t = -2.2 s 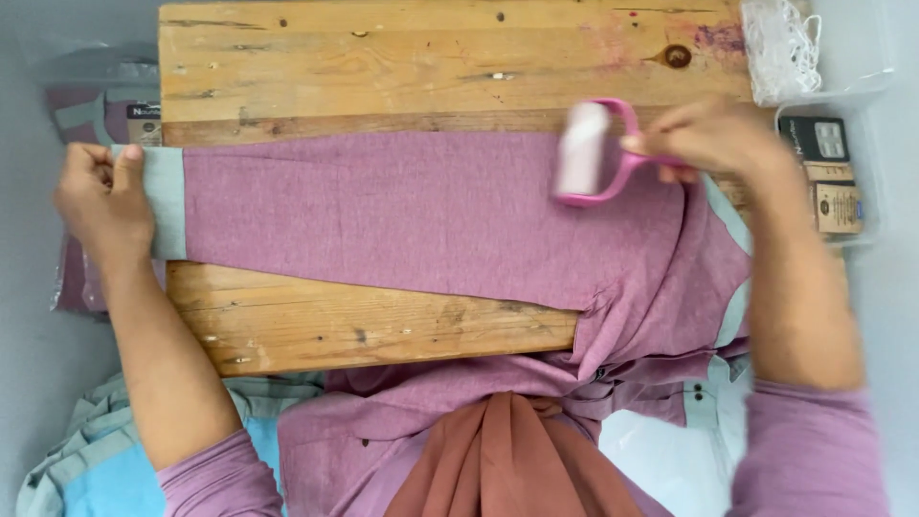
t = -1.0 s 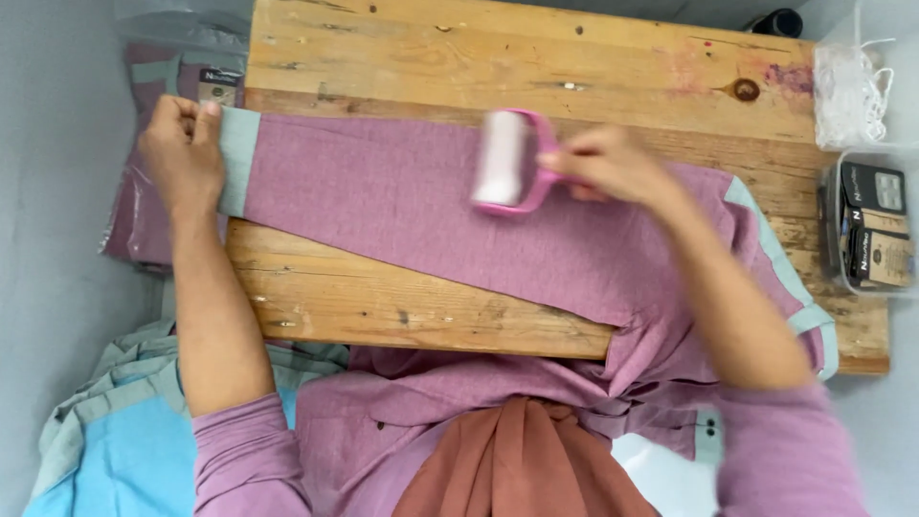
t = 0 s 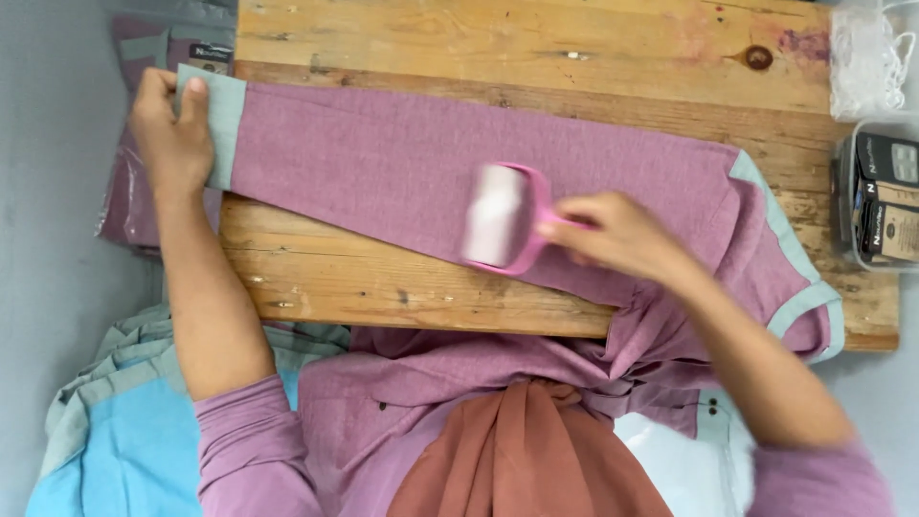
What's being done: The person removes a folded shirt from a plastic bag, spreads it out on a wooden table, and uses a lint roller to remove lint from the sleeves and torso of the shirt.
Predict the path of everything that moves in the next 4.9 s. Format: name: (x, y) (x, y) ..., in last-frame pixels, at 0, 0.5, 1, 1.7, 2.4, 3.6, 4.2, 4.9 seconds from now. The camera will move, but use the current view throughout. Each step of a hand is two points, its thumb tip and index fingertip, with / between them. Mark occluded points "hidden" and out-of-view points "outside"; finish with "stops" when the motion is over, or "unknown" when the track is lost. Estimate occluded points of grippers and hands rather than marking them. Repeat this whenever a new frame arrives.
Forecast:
pink lint roller: (523, 221) (496, 206) (720, 259) (731, 247) (450, 166) (758, 166) (383, 200) (454, 218)
left hand: (194, 81)/(186, 101) (194, 79)/(187, 98) (191, 76)/(183, 96) (189, 80)/(180, 97) (196, 84)/(185, 99) (199, 82)/(186, 98) (193, 78)/(182, 94) (169, 82)/(174, 89)
right hand: (540, 228)/(555, 254) (512, 214)/(536, 238) (738, 256)/(748, 279) (744, 239)/(755, 259) (464, 169)/(489, 192) (760, 152)/(790, 189) (395, 205)/(421, 227) (472, 223)/(506, 247)

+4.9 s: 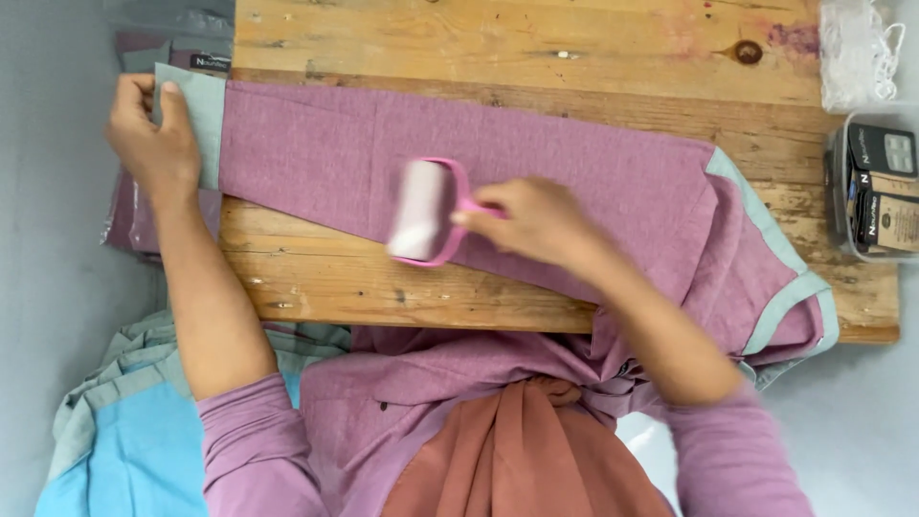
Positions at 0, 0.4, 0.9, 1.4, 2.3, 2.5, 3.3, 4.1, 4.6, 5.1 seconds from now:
pink lint roller: (442, 214) (633, 243) (276, 116) (660, 160) (736, 168) (639, 96) (661, 175) (391, 208) (627, 249) (573, 244)
mauve shirt with grey collar and cuffs: (553, 258) (550, 250) (566, 231) (551, 253) (553, 254) (548, 253) (546, 253) (552, 251) (546, 257) (538, 259)
left hand: (163, 91)/(168, 98) (163, 91)/(165, 104) (179, 99)/(175, 106) (175, 93)/(169, 114) stops
right hand: (460, 219)/(494, 241) (650, 238)/(663, 265) (303, 124)/(328, 139) (677, 156)/(676, 169) (749, 154)/(753, 168) (649, 104)/(671, 135) (681, 171)/(679, 193) (411, 218)/(432, 234) (645, 250)/(689, 279) (598, 245)/(625, 273)

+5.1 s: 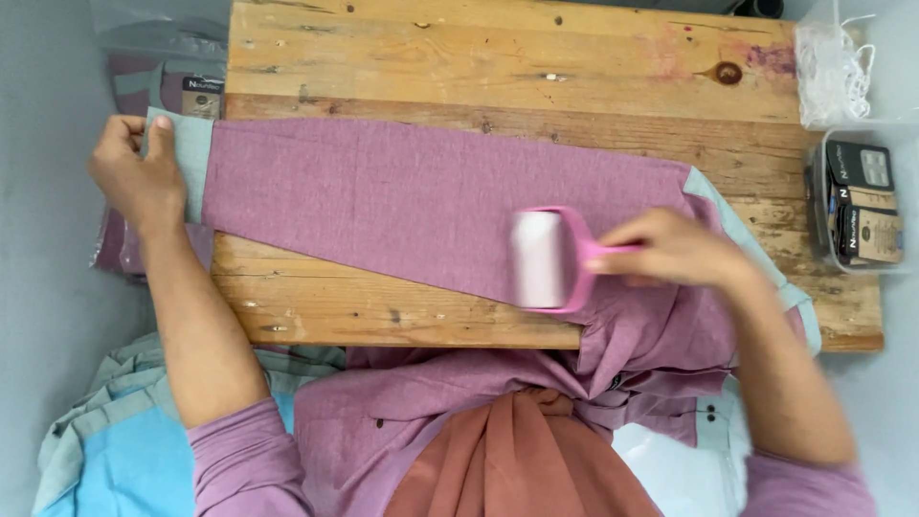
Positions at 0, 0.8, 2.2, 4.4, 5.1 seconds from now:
pink lint roller: (566, 260) (596, 179) (916, 228) hidden (894, 236)
mauve shirt with grey collar and cuffs: (531, 273) (537, 271) (519, 276) (501, 239) (498, 230)
left hand: (159, 119)/(154, 139) (163, 120)/(159, 139) (148, 131)/(120, 117) (140, 64)/(146, 47) (354, 358)/(356, 348)
right hand: (591, 262)/(617, 288) (621, 177)/(617, 194) (876, 273)/(914, 252) unknown

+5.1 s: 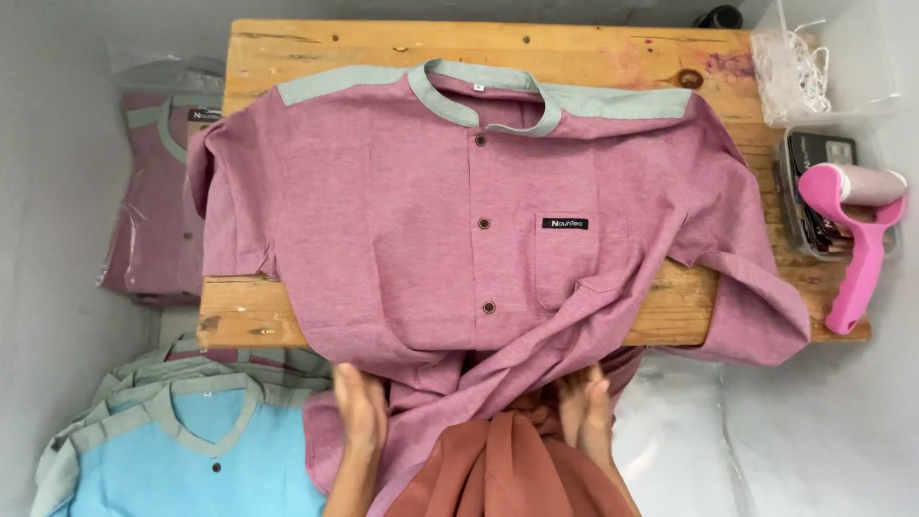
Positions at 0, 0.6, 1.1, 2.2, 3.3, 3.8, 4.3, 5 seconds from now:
pink lint roller: (857, 225) (857, 225) (857, 225) (840, 221) (370, 175) (366, 109) (529, 255) (609, 167)
mauve shirt with grey collar and cuffs: (484, 237) (474, 262) (494, 269) (490, 267) (490, 257) (486, 256) (492, 257) (495, 258)
left hand: (346, 365)/(348, 355) (312, 404)/(300, 365) (259, 382)/(213, 369) (289, 125)/(260, 104) (277, 100)/(260, 110) (276, 102)/(261, 112) (281, 103)/(264, 111) (281, 108)/(263, 109)
right hand: (601, 380)/(586, 349) (713, 376)/(754, 347) (749, 375)/(800, 366) (833, 266)/(870, 243) (400, 209)/(387, 169) (392, 136)/(382, 107) (566, 287)/(553, 246) (623, 203)/(621, 174)

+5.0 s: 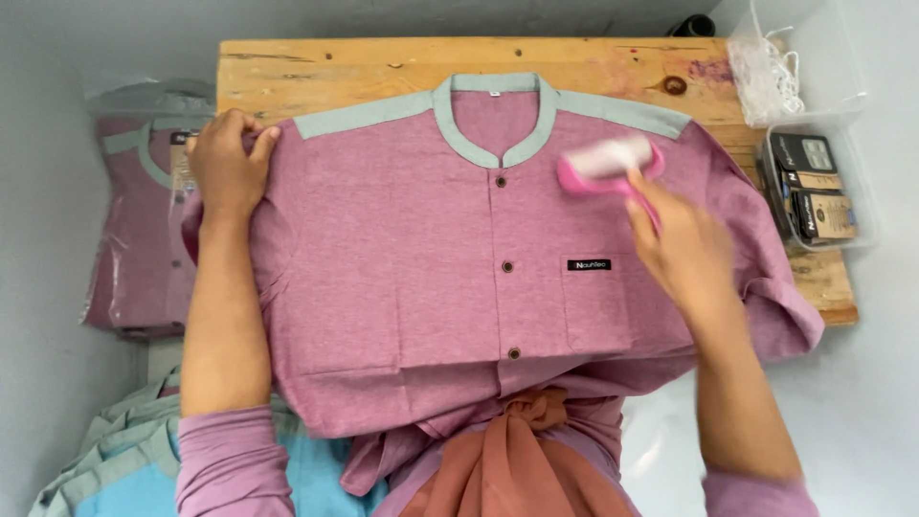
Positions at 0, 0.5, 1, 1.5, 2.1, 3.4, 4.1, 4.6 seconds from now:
pink lint roller: (617, 174) (663, 159) (693, 202) (551, 119) (765, 218) (675, 123) (324, 134) (461, 243)
right hand: (632, 207)/(626, 180) (677, 180)/(673, 170) (723, 230)/(715, 197) (574, 132)/(562, 117) (786, 221)/(774, 202) (705, 119)/(697, 107) (367, 148)/(342, 127) (503, 249)/(473, 231)

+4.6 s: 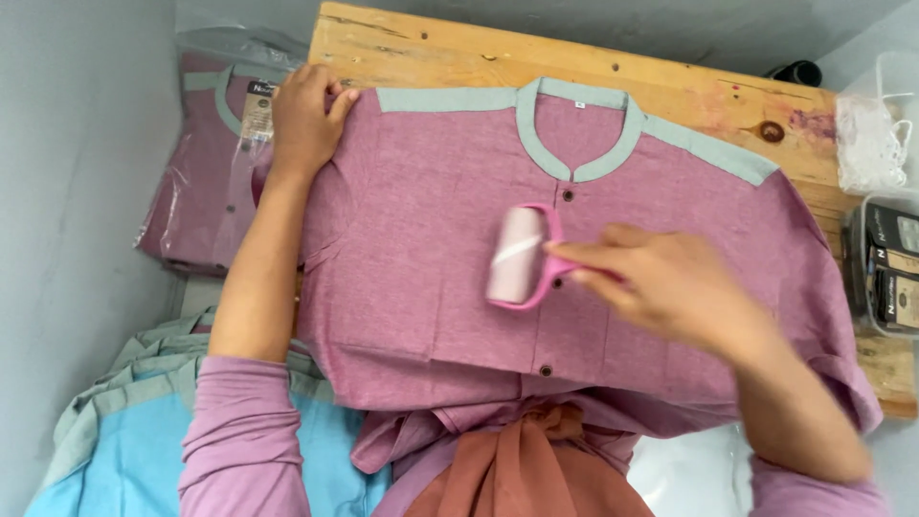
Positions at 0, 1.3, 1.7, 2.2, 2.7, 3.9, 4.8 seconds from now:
pink lint roller: (536, 258) (409, 302) (556, 302) (452, 182) (494, 154) (714, 256) (694, 148)
left hand: (356, 89)/(336, 100) (366, 110)/(346, 100) (351, 79)/(340, 96) (349, 81)/(338, 101) (381, 88)/(345, 106) stops
right hand: (577, 273)/(546, 247) (450, 326)/(410, 298) (592, 343)/(571, 293) (483, 218)/(472, 176) (520, 174)/(509, 142) (754, 274)/(739, 254) (709, 188)/(708, 152)

